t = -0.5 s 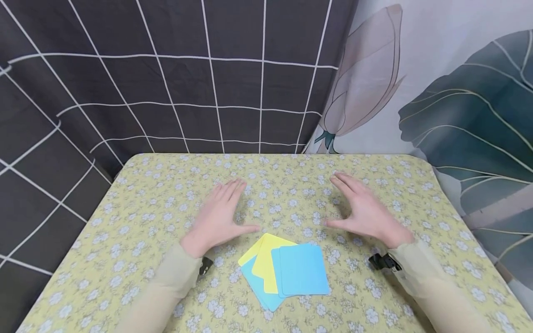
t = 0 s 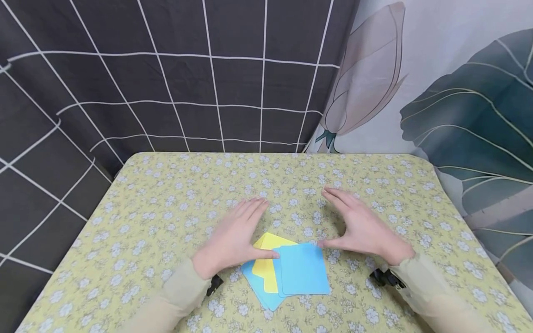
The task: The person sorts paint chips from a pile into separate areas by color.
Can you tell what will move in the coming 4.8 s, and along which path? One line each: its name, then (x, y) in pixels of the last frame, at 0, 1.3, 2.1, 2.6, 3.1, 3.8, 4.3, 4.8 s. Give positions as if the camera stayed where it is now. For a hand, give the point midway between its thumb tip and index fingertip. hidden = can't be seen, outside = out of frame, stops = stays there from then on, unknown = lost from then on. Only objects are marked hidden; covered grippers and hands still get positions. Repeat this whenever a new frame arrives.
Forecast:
blue square paint chip: (304, 269) (303, 268) (294, 238) (258, 192) (243, 182) (242, 185) stops
left hand: (276, 228) (299, 270) (285, 239) (250, 192) (235, 181) stops
right hand: (325, 218) (315, 269) (304, 238) (270, 191) (254, 180) (253, 184) (252, 183) (255, 179)

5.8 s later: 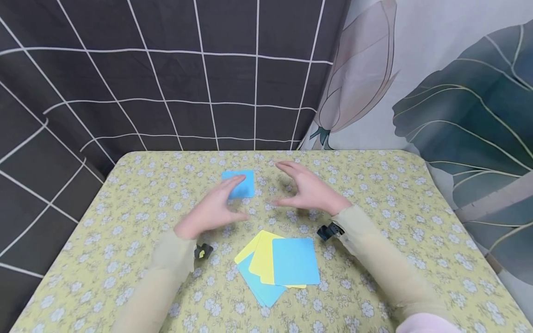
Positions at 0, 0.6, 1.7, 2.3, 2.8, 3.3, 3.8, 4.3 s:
blue square paint chip: (296, 261) (296, 261) (296, 261) (296, 262) (297, 262) (294, 255) (284, 230) (265, 204)
left hand: (250, 196) (263, 211) (289, 259) (290, 263) (291, 264) (288, 256) (277, 231) (258, 204)
right hand: (277, 183) (299, 191) (314, 240) (309, 261) (308, 264) (307, 256) (297, 231) (279, 203)

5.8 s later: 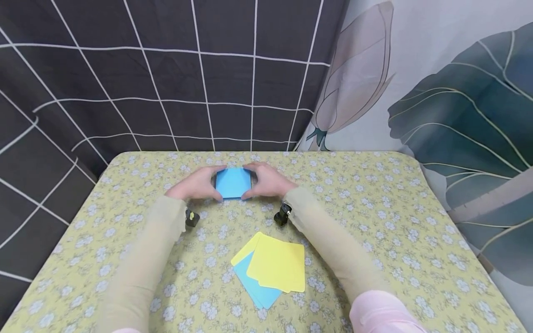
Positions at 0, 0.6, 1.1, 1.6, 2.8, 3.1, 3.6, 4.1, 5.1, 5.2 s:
left hand: (227, 182) (228, 184) (228, 184) (231, 184) (239, 189) (240, 193) (246, 201) (250, 211) (268, 234) (269, 236)
right hand: (244, 181) (245, 183) (244, 182) (248, 180) (265, 180) (272, 182) (281, 188) unknown

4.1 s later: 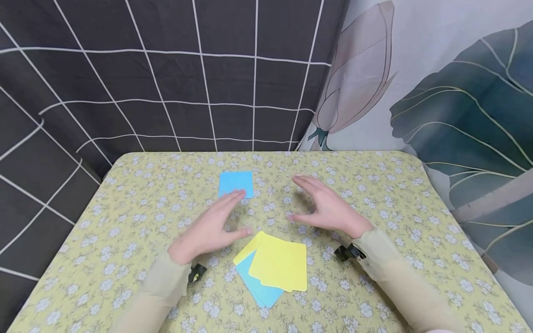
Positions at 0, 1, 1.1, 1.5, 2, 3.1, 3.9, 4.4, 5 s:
yellow square paint chip: (285, 265) (285, 265) (285, 265) (285, 265) (285, 265) (285, 265) (286, 249) (288, 232) (292, 218)
left hand: (251, 211) (269, 234) (271, 236) (276, 246) (277, 259) (276, 262) (278, 248) (280, 232) (284, 218)

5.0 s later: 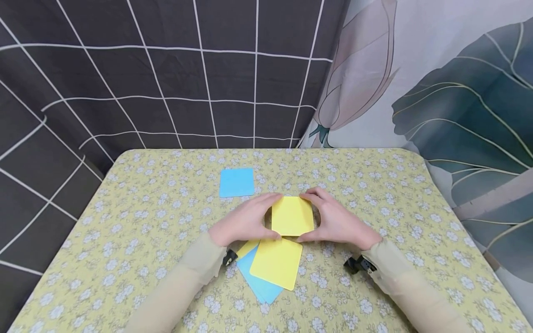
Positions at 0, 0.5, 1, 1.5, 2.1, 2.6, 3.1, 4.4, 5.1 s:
yellow square paint chip: (292, 216) (293, 197) (293, 178) (292, 179) (292, 182) stops
left hand: (285, 215) (286, 196) (287, 178) (288, 179) (288, 183) (288, 183) (286, 179) unknown
right hand: (302, 218) (303, 198) (302, 179) (301, 180) (300, 183) (300, 182) (303, 181) (306, 183) (304, 195)

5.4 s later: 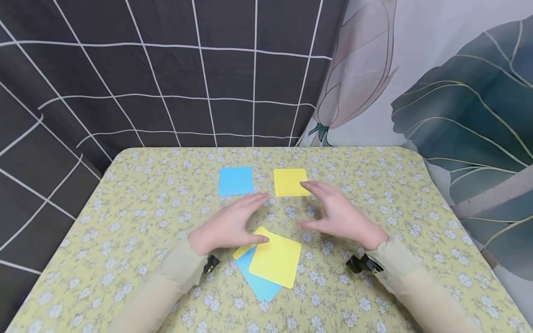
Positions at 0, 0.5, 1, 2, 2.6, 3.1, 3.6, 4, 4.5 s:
yellow square paint chip: (276, 259) (276, 259) (276, 259) (277, 259) (279, 253) (282, 243) (286, 229) (289, 215) (292, 192)
left hand: (272, 218) (271, 238) (272, 254) (273, 255) (274, 251) (277, 240) (280, 228) (284, 214) (287, 192)
right hand: (304, 205) (299, 226) (292, 247) (288, 264) (292, 257) (292, 247) (296, 232) (299, 217) (301, 194)

